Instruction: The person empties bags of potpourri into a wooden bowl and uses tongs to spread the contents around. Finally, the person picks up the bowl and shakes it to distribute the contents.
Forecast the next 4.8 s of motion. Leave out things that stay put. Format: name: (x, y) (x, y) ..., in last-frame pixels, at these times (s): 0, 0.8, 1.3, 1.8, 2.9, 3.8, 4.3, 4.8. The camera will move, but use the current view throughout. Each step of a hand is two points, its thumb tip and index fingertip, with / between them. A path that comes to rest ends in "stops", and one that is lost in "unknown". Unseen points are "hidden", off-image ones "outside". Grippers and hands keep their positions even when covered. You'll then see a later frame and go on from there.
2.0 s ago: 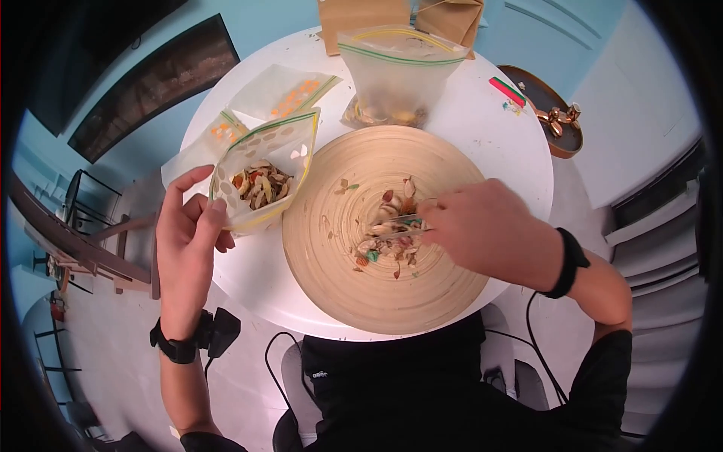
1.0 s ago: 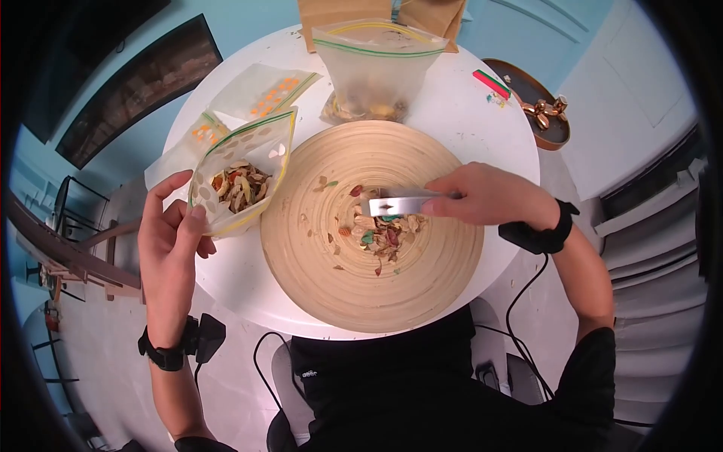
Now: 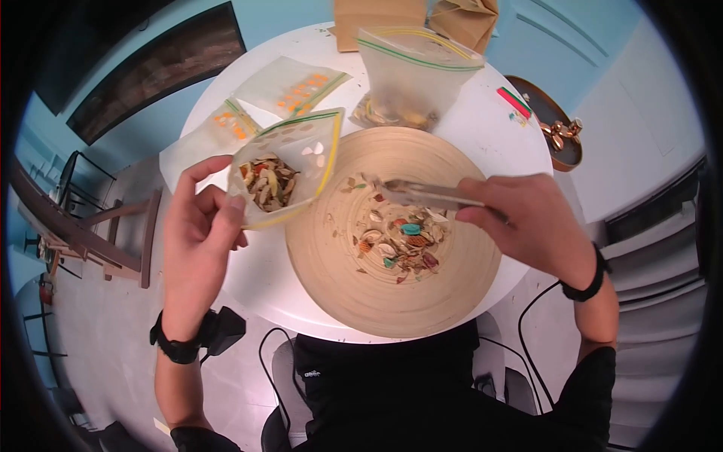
metal tongs: (435, 195) (474, 253) (457, 230) (461, 231) (494, 230) (430, 227) (405, 215) (404, 208)
right hand: (463, 216)/(467, 202) (486, 275)/(485, 239) (472, 249)/(473, 223) (479, 249)/(480, 222) (515, 248)/(517, 226) (455, 234)/(465, 236) (425, 235)/(435, 212) (423, 215)/(429, 209)

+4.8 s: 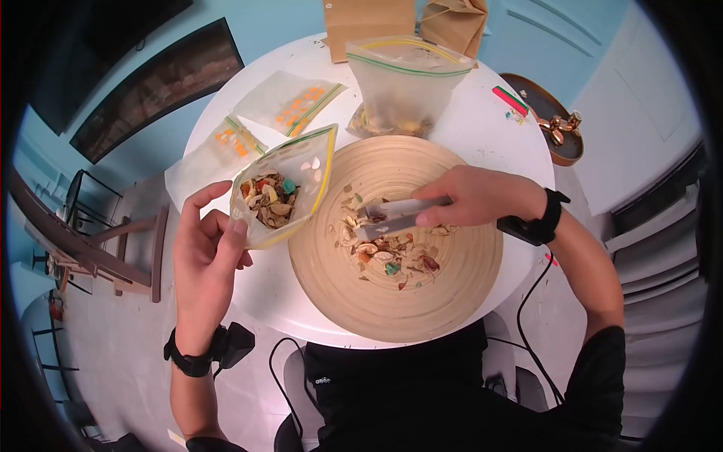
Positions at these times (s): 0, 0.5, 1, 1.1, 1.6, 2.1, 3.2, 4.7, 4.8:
metal tongs: (401, 216) (405, 247) (408, 243) (407, 247) (416, 247) (425, 237) (466, 254) (446, 234) (442, 231)
right hand: (420, 221)/(426, 215) (430, 263)/(425, 236) (435, 260)/(432, 233) (434, 261)/(432, 237) (440, 263)/(440, 237) (451, 252)/(451, 230) (495, 269)/(483, 231) (500, 241)/(468, 217) (495, 242)/(461, 217)

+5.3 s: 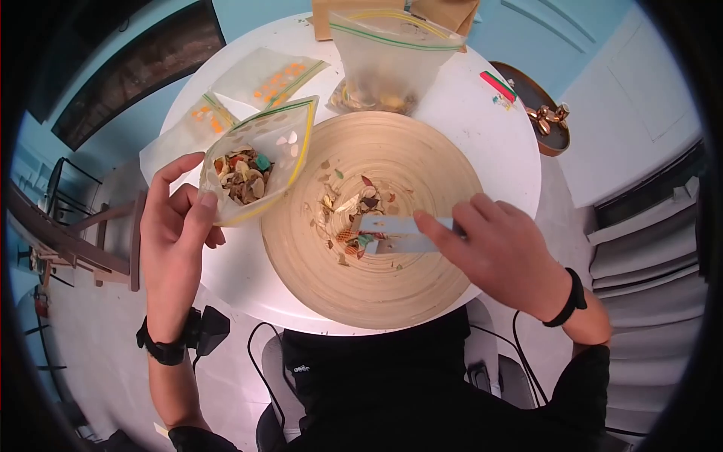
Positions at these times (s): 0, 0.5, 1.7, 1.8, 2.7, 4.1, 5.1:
metal tongs: (407, 234) (403, 231) (413, 180) (406, 182) (357, 190) (403, 216) (316, 140)
left hand: (208, 195)/(202, 160) (206, 197)/(202, 161) (209, 194)/(204, 160) (208, 196)/(203, 161) (212, 195)/(205, 160) (217, 198)/(206, 164) (231, 197)/(219, 156)
right hand: (465, 249)/(430, 218) (460, 247)/(429, 215) (438, 188)/(431, 172) (430, 194)/(422, 180) (392, 206)/(406, 201) (428, 238)/(431, 217) (352, 162)/(359, 140)

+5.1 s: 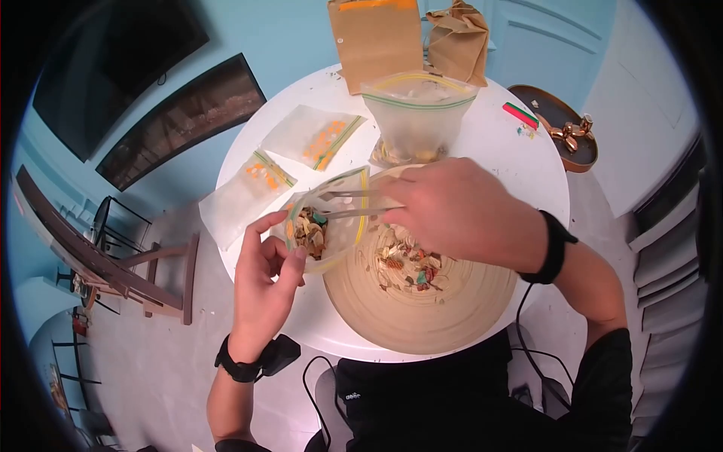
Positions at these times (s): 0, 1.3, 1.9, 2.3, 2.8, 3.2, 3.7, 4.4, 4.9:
metal tongs: (364, 203) (475, 257) (474, 233) (449, 267) (416, 235) (472, 228) (453, 270) (462, 269) (455, 234)
left hand: (299, 250)/(284, 216) (289, 250)/(276, 219) (287, 254)/(275, 222) stops
right hand: (394, 220)/(398, 201) (504, 268)/(502, 257) (495, 252)/(496, 235) (478, 274)/(475, 255) (440, 235)/(448, 228) (488, 238)/(495, 234) (471, 287)/(469, 258) (482, 281)/(481, 260) (483, 247)/(481, 229)

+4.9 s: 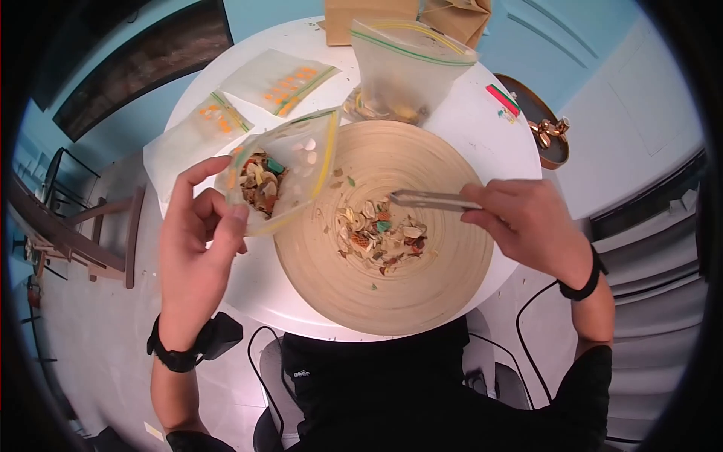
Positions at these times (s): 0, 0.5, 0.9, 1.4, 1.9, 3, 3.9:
metal tongs: (438, 201) (435, 178) (443, 220) (435, 254) (408, 252) (402, 219) (377, 156)
right hand: (469, 219)/(469, 200) (458, 207)/(457, 173) (489, 227)/(467, 202) (490, 266)/(465, 238) (462, 268)/(436, 238) (437, 230)/(434, 211) (409, 175)/(408, 140)

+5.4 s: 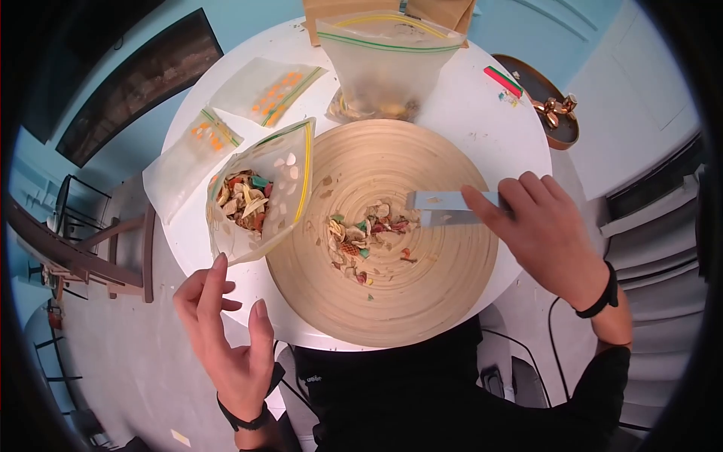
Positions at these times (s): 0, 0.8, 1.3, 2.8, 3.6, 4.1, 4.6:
metal tongs: (450, 208) (426, 200) (400, 226) (426, 207) (452, 217) (426, 251) (428, 253)
left hand: (255, 309)/(217, 256) (265, 309)/(222, 256) (267, 311)/(229, 256) (261, 306)/(230, 248) (260, 305)/(228, 243) (264, 308)/(233, 241) (267, 307)/(237, 242)
right hand: (505, 221)/(475, 191) (453, 219)/(444, 195) (418, 247)/(433, 227) (448, 240)/(456, 203) (473, 237)/(481, 218) (449, 281)/(454, 246) (450, 280)/(460, 251)

